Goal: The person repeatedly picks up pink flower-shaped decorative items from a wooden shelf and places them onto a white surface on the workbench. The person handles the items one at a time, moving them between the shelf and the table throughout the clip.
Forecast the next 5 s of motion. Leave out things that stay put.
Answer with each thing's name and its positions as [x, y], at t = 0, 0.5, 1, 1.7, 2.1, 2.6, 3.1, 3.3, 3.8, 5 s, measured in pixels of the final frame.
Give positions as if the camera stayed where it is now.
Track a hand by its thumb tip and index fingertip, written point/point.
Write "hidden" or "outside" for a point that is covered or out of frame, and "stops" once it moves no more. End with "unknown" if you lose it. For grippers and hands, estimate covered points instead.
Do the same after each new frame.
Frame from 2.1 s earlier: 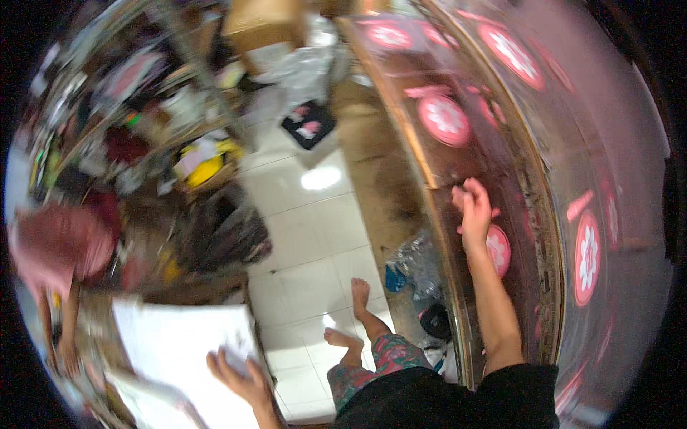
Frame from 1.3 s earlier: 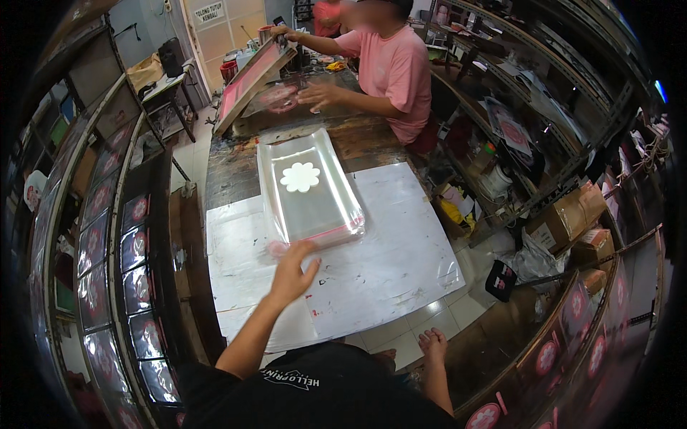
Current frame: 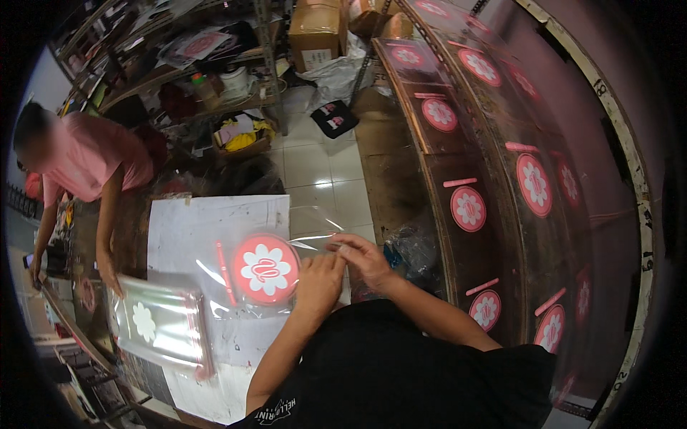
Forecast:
clear plastic bag with pink flower print: [266, 269] [391, 150] [409, 84] [437, 115] stops
left hand: [340, 270]/[340, 255] [286, 232]/[276, 218] [269, 250]/[257, 239] [266, 252]/[252, 242] [265, 254]/[253, 241] [266, 251]/[253, 241] [265, 252]/[252, 241] [265, 250]/[252, 240] [265, 248]/[252, 239] [245, 396]/[238, 391]
right hand: [343, 249]/[331, 239] [436, 176]/[434, 157] [450, 135]/[455, 126] [464, 172]/[464, 171] [464, 172]/[465, 172] [462, 171]/[467, 171] [463, 171]/[469, 176] [469, 172]/[477, 177] [433, 164]/[437, 156] [370, 316]/[370, 309]

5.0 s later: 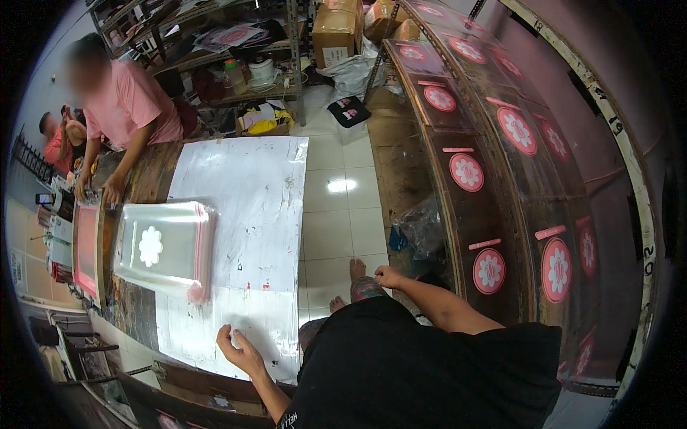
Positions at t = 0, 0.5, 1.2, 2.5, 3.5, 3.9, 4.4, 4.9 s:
clear plastic bag with pink flower print: hidden [88, 245] [88, 245] [308, 216] [493, 170] [524, 176] [511, 171] [514, 174]
left hand: [235, 333]/[228, 327] [252, 331]/[237, 326] [195, 302]/[181, 298] [358, 264]/[349, 240] [283, 262]/[258, 248] [276, 260]/[257, 246] stops
right hand: [374, 279]/[375, 274] [378, 287]/[379, 285] [387, 281]/[389, 280] [364, 235]/[359, 222] [529, 214]/[530, 206] [550, 231]/[556, 219] [533, 210]/[540, 207] [537, 216]/[543, 215]

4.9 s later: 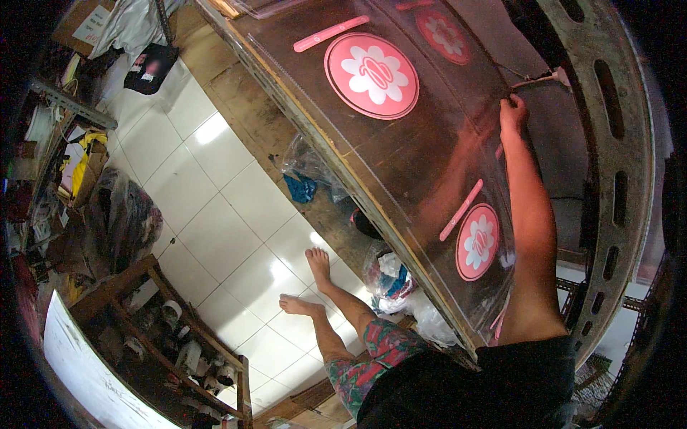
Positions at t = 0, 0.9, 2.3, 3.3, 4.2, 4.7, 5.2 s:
clear plastic bag with pink flower print: hidden hidden hidden hidden outside outside [260, 238]
left hand: outside outside outside outside outside [374, 422]/[380, 411] outside
right hand: [504, 98]/[510, 93] [469, 144]/[466, 128] [297, 338]/[292, 325] [334, 311]/[332, 302] outside [355, 362]/[333, 346] [399, 143]/[389, 100]

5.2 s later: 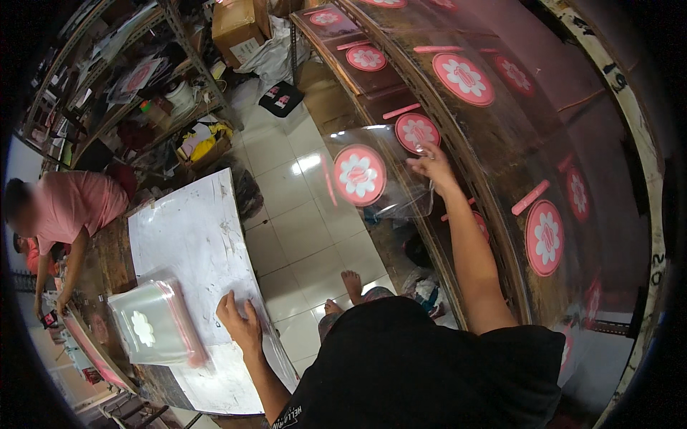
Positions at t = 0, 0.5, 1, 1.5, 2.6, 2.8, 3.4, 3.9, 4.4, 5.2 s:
clear plastic bag with pink flower print: [359, 175] [422, 135] [419, 139] [414, 139] [417, 134] stops
left hand: [246, 304]/[230, 292] [248, 305]/[233, 298] [247, 308]/[232, 300] [246, 309]/[231, 301] [247, 306]/[231, 298] [246, 305]/[230, 297] [247, 301]/[231, 292] [269, 373]/[255, 364] [245, 385]/[227, 383] [236, 383]/[222, 381]
right hand: [418, 161]/[417, 144] [466, 176]/[464, 172] [461, 176]/[464, 176] [453, 175]/[459, 174] [444, 189]/[443, 183] [442, 190]/[441, 184] [396, 244]/[392, 237] [376, 331]/[376, 324] [363, 323]/[363, 318] [366, 340]/[368, 334]

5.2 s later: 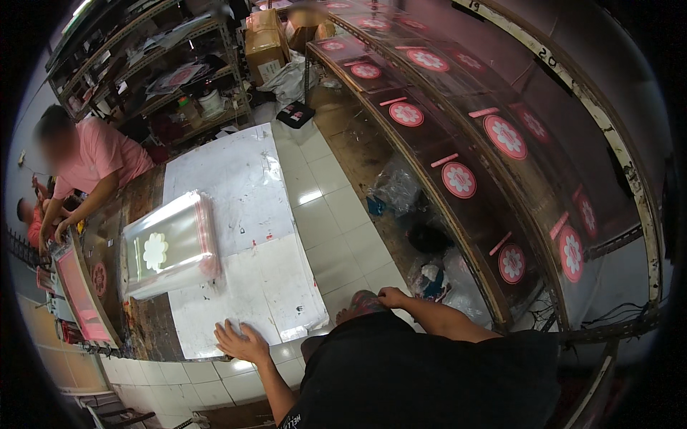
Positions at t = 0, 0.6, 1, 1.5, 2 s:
right hand: [378, 300]/[380, 297] [389, 263]/[388, 262] [439, 140]/[436, 133] [575, 107]/[593, 76] [581, 109]/[583, 85]

